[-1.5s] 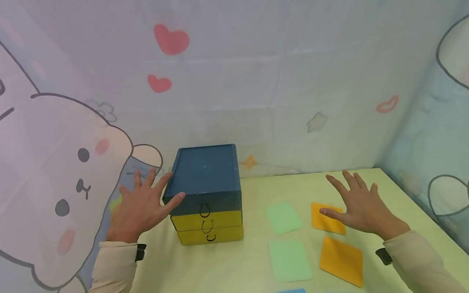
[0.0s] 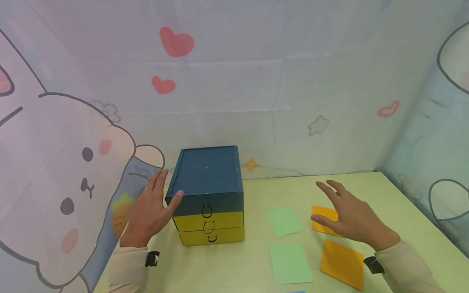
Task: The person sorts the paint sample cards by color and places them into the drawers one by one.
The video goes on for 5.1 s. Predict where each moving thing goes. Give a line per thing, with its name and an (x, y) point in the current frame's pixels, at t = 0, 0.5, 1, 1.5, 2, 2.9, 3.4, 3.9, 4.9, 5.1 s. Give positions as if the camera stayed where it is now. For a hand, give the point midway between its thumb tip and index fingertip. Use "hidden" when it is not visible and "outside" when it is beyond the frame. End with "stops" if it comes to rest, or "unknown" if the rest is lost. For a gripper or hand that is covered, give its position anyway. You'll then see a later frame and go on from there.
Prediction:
blue plastic drawer: (208, 204) (208, 204) (208, 204) (208, 204) (208, 204) (208, 204) (208, 204) (207, 204) (205, 212) (204, 217)
right hand: (308, 197) (303, 201) (289, 207) (278, 211) (269, 219) (233, 220) (209, 222) (205, 213) (202, 223) (202, 227)

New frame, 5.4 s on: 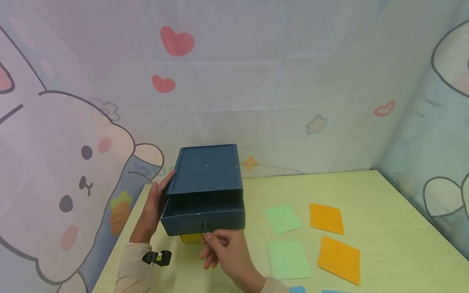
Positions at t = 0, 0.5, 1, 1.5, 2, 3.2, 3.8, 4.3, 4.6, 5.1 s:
blue plastic drawer: (204, 221) (203, 229) (201, 240) (201, 245) stops
right hand: (203, 232) (203, 247) (202, 266) (202, 274) (223, 287) (283, 257) (285, 261) stops

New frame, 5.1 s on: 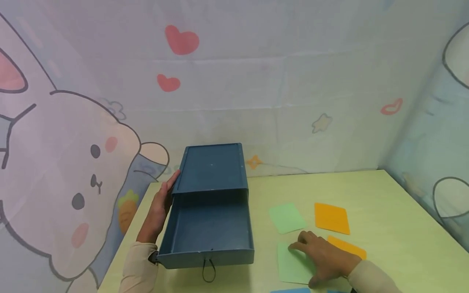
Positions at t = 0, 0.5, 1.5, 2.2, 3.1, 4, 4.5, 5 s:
light green paint sample card: (296, 263) (295, 254) (289, 220) (270, 206) (215, 219) (211, 226) stops
right hand: (292, 259) (293, 251) (287, 223) (271, 210) (221, 220) (217, 226) (216, 226) (216, 211)

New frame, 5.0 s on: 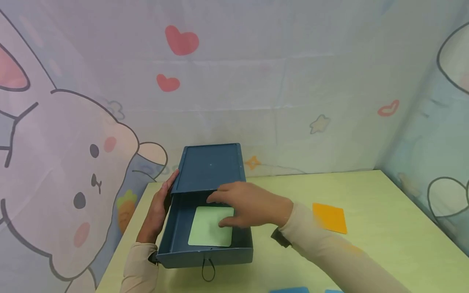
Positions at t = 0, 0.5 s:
right hand: (215, 210) (247, 188)

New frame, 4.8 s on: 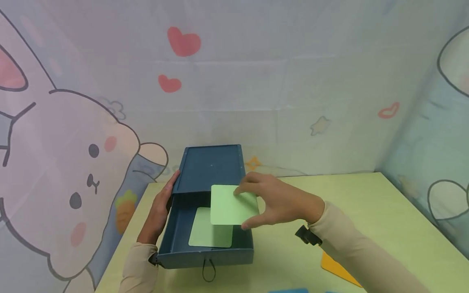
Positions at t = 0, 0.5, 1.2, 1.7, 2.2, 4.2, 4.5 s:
light green paint sample card: (234, 205) (215, 218) (216, 223) (215, 224) (215, 225) (221, 220) (221, 220)
right hand: (236, 208) (217, 219) (216, 222) (216, 223) (214, 223) (204, 277) (203, 263)

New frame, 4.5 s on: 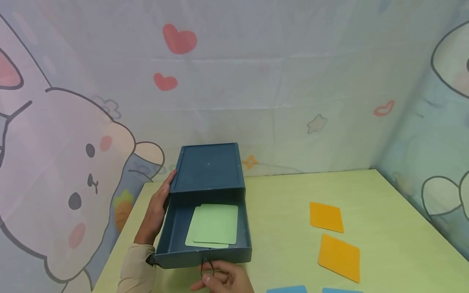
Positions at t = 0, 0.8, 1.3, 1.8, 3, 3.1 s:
blue plastic drawer: (204, 253) (205, 239) (206, 226) (206, 217) (208, 200) (208, 200)
right hand: (200, 262) (201, 249) (202, 234) (201, 226) (209, 217) (210, 222)

